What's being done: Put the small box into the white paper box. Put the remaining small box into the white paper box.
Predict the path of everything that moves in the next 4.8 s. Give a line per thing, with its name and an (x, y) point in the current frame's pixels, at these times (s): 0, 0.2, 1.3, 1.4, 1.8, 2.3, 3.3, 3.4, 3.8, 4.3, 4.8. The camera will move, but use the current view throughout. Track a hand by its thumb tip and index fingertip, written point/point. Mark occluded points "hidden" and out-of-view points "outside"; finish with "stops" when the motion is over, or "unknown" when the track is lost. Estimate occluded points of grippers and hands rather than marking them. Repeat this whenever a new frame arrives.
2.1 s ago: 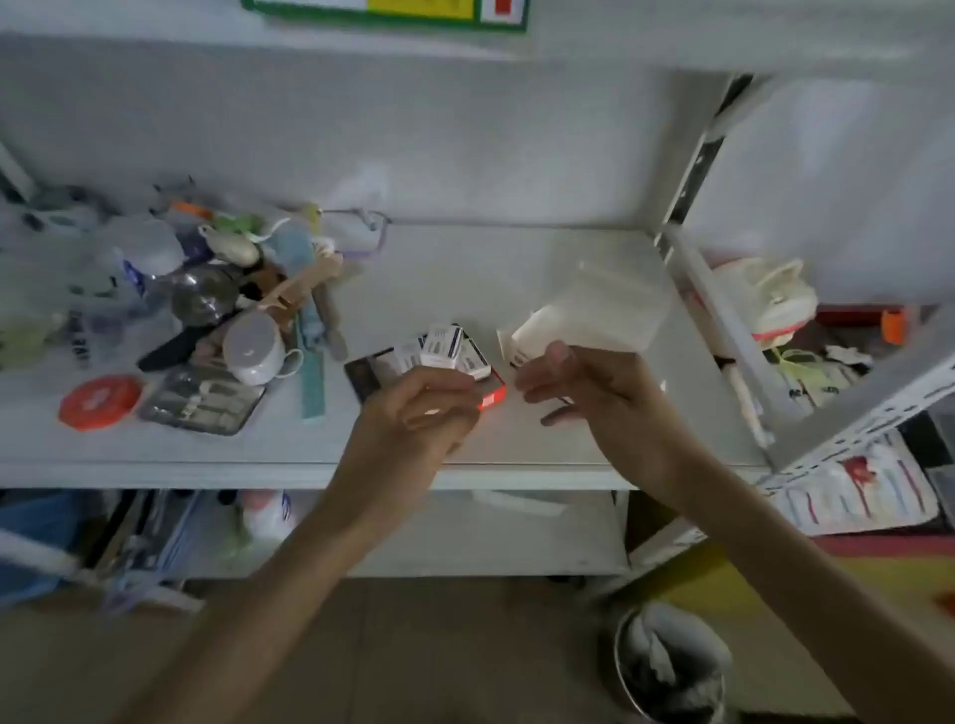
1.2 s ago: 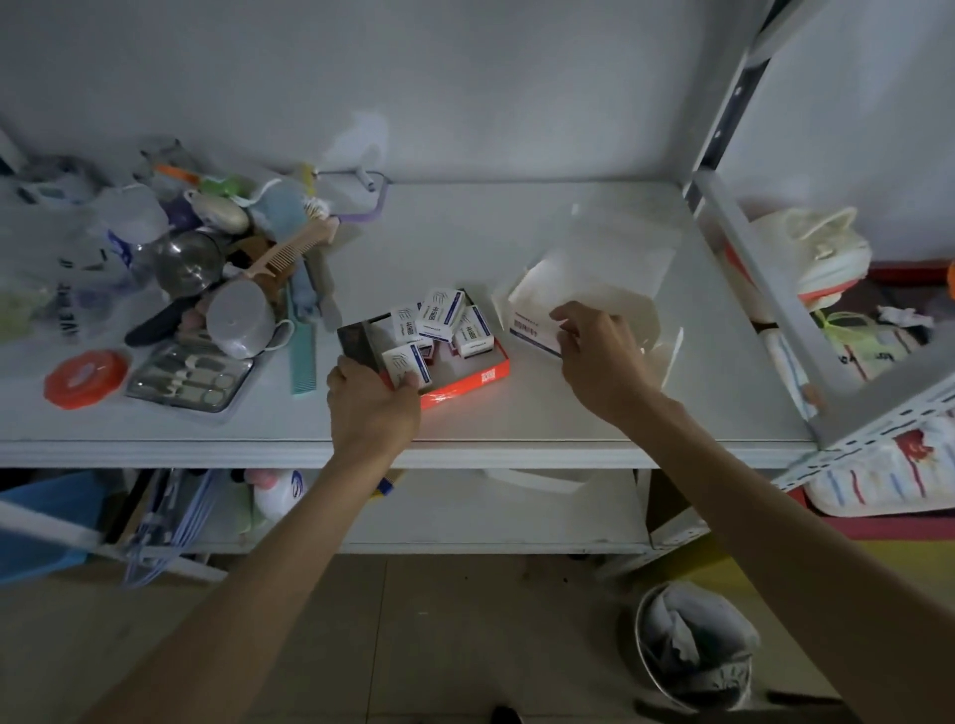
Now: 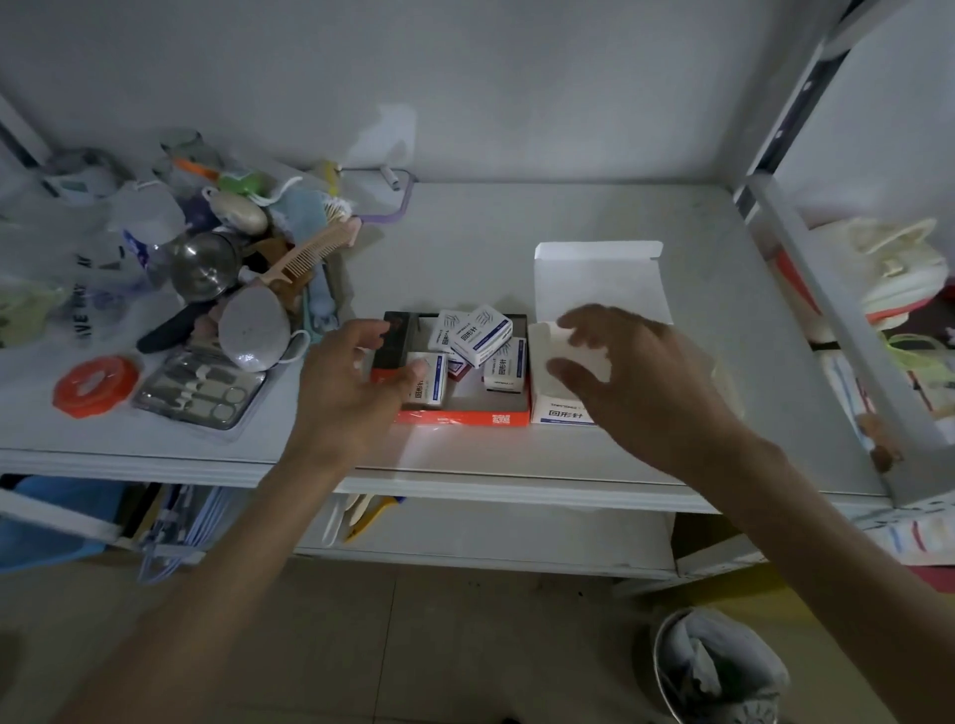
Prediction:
small white and blue box: (425, 378) (426, 370) (588, 348) (597, 358) (587, 395) (579, 396) (565, 400) stops
small white and blue box: (480, 334) (478, 332) (677, 352) (680, 358) (641, 376) (623, 389) (612, 401) stops
small white and blue box: (446, 333) (446, 333) (446, 333) (446, 333) (446, 333) (446, 333) (446, 333) (449, 338) (456, 330) (524, 311) (566, 349)
small white and blue box: (506, 364) (506, 364) (506, 364) (506, 364) (506, 364) (506, 364) (506, 364) (496, 354) (493, 328) (618, 304) (691, 350)
left hand: (421, 363)/(394, 328) (459, 379)/(408, 362) (589, 370)/(624, 300) (595, 378)/(632, 321) (566, 375)/(608, 353) (595, 416)/(595, 369) (416, 342)/(426, 316) (450, 362)/(444, 327) (466, 344)/(445, 311) (521, 338)/(519, 272) (551, 373)/(583, 319)
right hand: (554, 356)/(557, 317) (490, 342)/(486, 303) (628, 378)/(686, 327) (627, 386)/(686, 332) (608, 407)/(634, 356) (631, 378)/(614, 369) (550, 320)/(520, 300) (504, 343)/(488, 314) (487, 369)/(473, 313) (587, 360)/(605, 268) (637, 381)/(671, 325)

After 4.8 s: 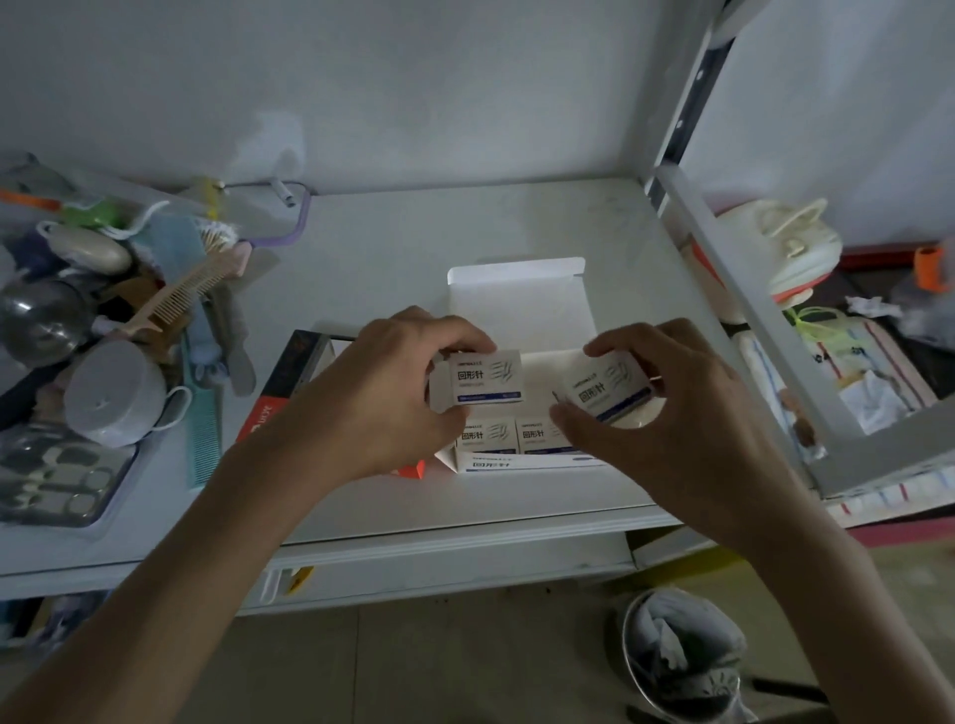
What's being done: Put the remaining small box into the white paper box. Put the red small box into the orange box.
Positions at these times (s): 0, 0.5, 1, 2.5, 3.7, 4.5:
orange and black open box: (306, 391) (306, 391) (306, 391) (332, 419) (297, 409) (302, 399)
small white and blue box: (485, 378) (486, 390) (501, 384) hidden (473, 395) (473, 395)
small white and blue box: (603, 388) (540, 376) (542, 382) hidden (522, 390) (522, 390)
small red and white box: (359, 396) (359, 396) (359, 396) (362, 390) (307, 418) (311, 440)
small red and white box: hidden hidden hidden (400, 403) (365, 420) (357, 438)
left hand: (464, 415)/(493, 351) (464, 399)/(493, 359) (459, 395)/(487, 387) (338, 393)/(395, 352) (317, 426)/(336, 416) (325, 463)/(324, 401)
right hand: (554, 420)/(584, 352) (496, 386)/(551, 365) (494, 402)/(575, 358) (405, 370)/(383, 369) (331, 426)/(324, 399) (344, 400)/(324, 370)

